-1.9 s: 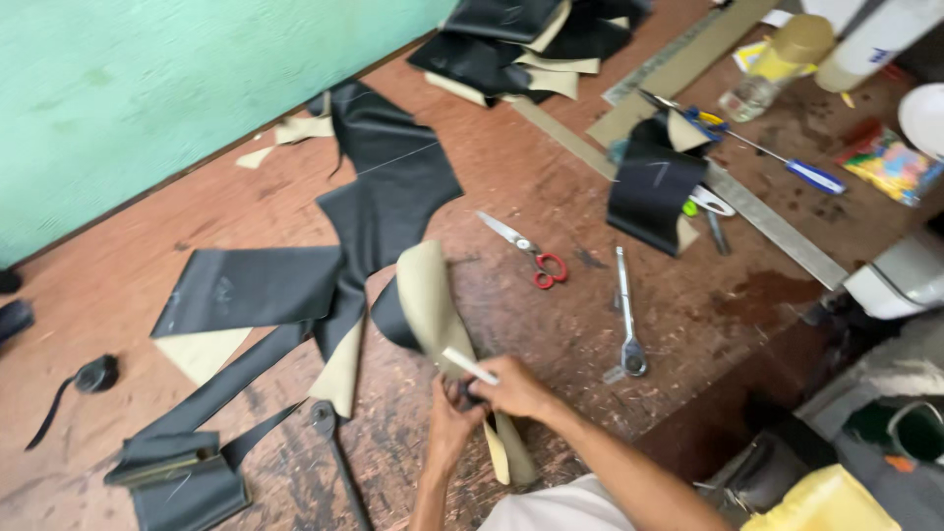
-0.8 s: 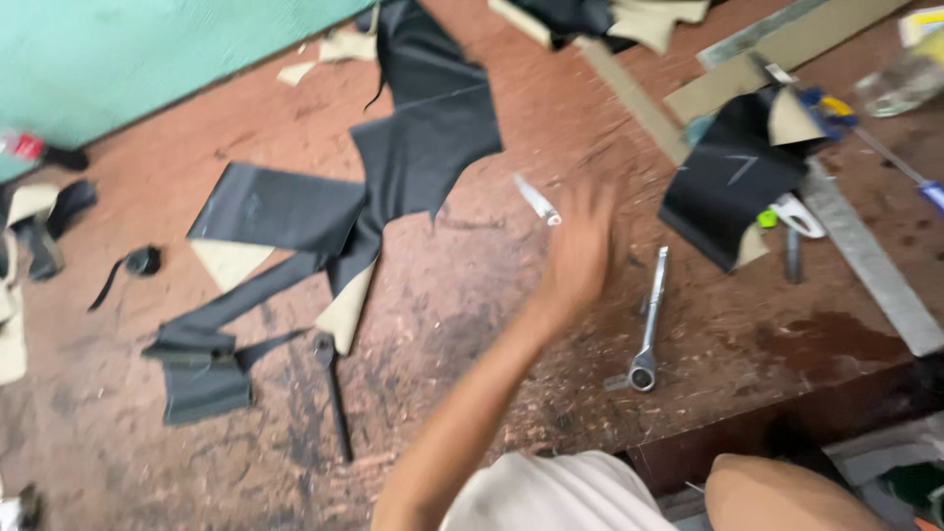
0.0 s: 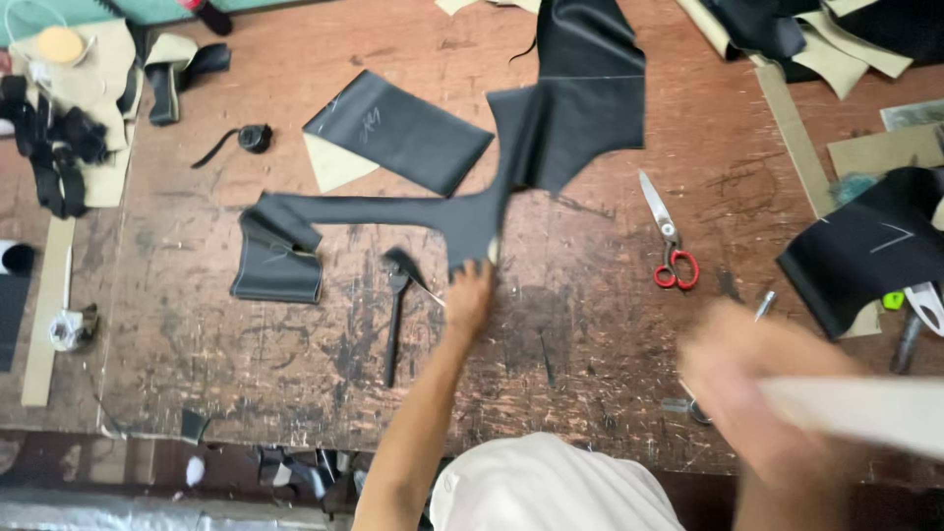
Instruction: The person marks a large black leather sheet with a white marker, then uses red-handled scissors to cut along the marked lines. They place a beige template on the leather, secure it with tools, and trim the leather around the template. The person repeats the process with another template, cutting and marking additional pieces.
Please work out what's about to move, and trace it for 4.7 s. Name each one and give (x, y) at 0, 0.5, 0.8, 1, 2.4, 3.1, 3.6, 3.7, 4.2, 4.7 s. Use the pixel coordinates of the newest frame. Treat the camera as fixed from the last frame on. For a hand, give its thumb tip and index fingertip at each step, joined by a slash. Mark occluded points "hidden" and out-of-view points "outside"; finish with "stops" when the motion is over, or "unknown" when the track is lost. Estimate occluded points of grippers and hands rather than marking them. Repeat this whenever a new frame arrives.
white marker: (855, 410) (584, 260) (548, 268) (540, 320) (577, 258) (583, 288) (589, 294) (598, 303) (607, 297) (612, 297)
large irregular black leather sheet: (568, 111) (545, 198) (532, 217) (533, 242) (559, 235) stops
long tapered beige-backed leather template: (395, 136) (395, 136) (395, 136) (395, 136) (516, 117) (534, 217) (514, 224) (509, 229) (399, 231) hidden
left hand: (478, 288)/(481, 259) (463, 412)/(466, 374) (439, 432)/(443, 407) (447, 382)/(443, 363) outside (504, 211)/(472, 181) (488, 272)/(475, 264) (471, 266)/(458, 258) (301, 253)/(301, 240) unknown
right hand: (707, 364)/(701, 344) (574, 277)/(581, 254) (539, 298)/(557, 255) (533, 343)/(551, 302) (538, 275)/(552, 229) (563, 310)/(582, 291) (570, 312)/(585, 304) (578, 319)/(590, 310) (587, 316)/(600, 299) (593, 316)/(606, 298)

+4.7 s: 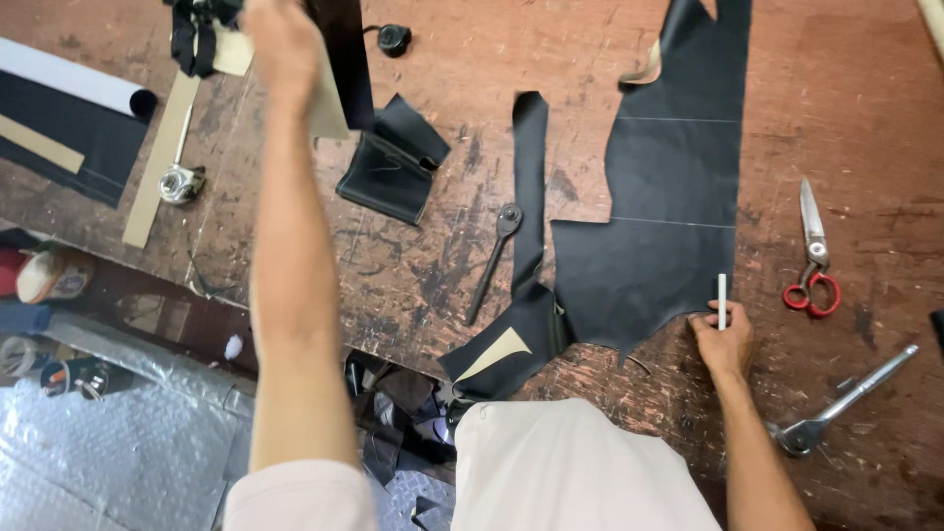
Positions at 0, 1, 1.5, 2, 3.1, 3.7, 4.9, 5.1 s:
white marker: (721, 301) (672, 275) (664, 320) (713, 276) (745, 263) (746, 264) (684, 183) (671, 226)
wide beige-backed leather template: (409, 133) (556, 252) (634, 364) (644, 248) (670, 196) (665, 191) (680, 236) (672, 242)
right hand: (693, 314)/(713, 301) (635, 304)/(666, 264) (632, 353)/(642, 321) (683, 290)/(692, 287) (710, 269)/(727, 268) (710, 269)/(730, 268) (693, 198)/(697, 181) (676, 243)/(682, 220)

